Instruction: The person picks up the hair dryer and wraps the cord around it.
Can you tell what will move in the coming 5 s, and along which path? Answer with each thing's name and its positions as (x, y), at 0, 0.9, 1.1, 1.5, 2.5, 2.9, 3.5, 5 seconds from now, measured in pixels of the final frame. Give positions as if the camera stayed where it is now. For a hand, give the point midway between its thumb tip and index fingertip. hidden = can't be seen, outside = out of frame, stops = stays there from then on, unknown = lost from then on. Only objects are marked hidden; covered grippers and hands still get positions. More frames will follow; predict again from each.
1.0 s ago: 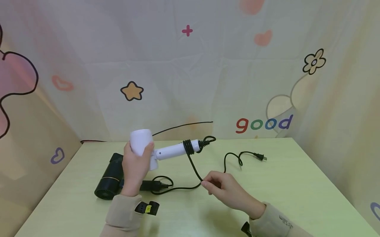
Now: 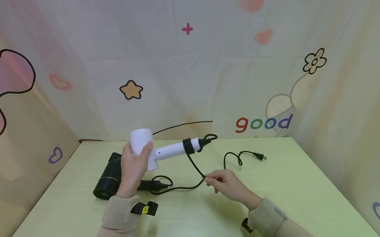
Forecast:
white hair dryer: (159, 154) (162, 156) (163, 158) (167, 161) (170, 170) (172, 174) (173, 176) (166, 158)
left hand: (148, 140) (152, 140) (153, 141) (157, 142) (167, 146) (170, 149) (170, 150) (155, 139)
right hand: (205, 176) (204, 165) (206, 165) (213, 164) (214, 158) (215, 159) (213, 158) (202, 174)

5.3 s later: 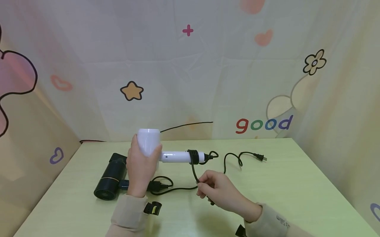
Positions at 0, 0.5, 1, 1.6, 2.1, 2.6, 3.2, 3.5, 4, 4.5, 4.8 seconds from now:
white hair dryer: (164, 157) (163, 156) (163, 156) (164, 158) (167, 163) (168, 167) (172, 179) (176, 182) (179, 179) (182, 174) (184, 172)
left hand: (153, 139) (152, 139) (152, 139) (155, 141) (160, 144) (164, 147) (175, 154) (181, 157) (182, 154) (180, 150) (181, 148)
right hand: (200, 181) (197, 185) (197, 188) (196, 186) (197, 182) (200, 180) (206, 181) (207, 184) (206, 178) (202, 177) (203, 180)

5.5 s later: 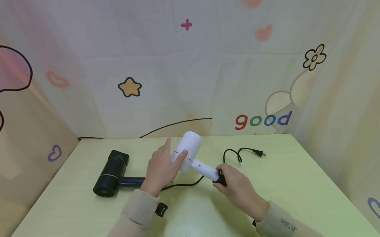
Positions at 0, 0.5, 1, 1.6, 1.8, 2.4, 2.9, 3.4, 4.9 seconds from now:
white hair dryer: (197, 164) (225, 156) (256, 148) (271, 145) (271, 146) (269, 148) stops
black hair dryer: (114, 177) (114, 177) (114, 177) (118, 172) (117, 172) (118, 171) (116, 171) (113, 170) (120, 163)
left hand: (181, 143) (156, 150) (126, 163) (118, 168) (119, 172) (119, 173) (117, 172) (114, 171) (121, 161)
right hand: (216, 174) (240, 167) (266, 161) (276, 157) (275, 156) (274, 157) (281, 155) (283, 160) (247, 152)

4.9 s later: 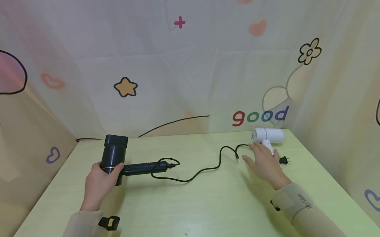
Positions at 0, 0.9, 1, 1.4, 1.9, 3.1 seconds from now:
black hair dryer: (115, 163) (120, 157) (120, 157) (122, 156) stops
left hand: (119, 161) (124, 155) (124, 154) (125, 154) stops
right hand: (244, 148) (224, 153) (222, 154) (213, 156) (204, 159) (179, 170)

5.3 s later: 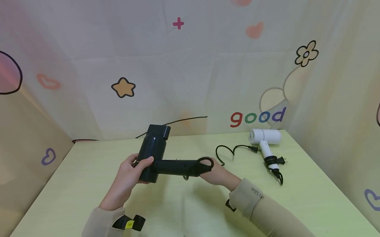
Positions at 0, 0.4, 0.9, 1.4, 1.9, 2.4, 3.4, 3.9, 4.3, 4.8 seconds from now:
black hair dryer: (154, 160) (155, 165) (147, 164) (140, 159) (135, 152) (137, 146) (136, 146) (140, 147) (143, 149) (144, 149)
left hand: (155, 153) (156, 159) (148, 159) (143, 156) (139, 150) (141, 144) (139, 144) (142, 144) (144, 146) (146, 145)

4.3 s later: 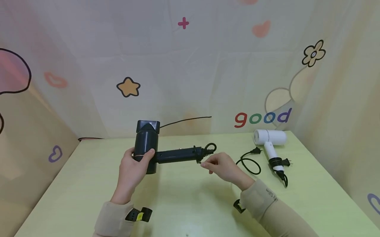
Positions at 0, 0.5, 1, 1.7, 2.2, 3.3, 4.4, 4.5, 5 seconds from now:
black hair dryer: (148, 149) (149, 148) (148, 148) (153, 155) (158, 156) (152, 148) (143, 142) stops
left hand: (149, 146) (150, 145) (150, 145) (156, 149) (161, 152) (155, 144) (146, 140) stops
right hand: (203, 164) (207, 161) (211, 156) (209, 154) (208, 152) (209, 165) (206, 177) (205, 176) (203, 174)

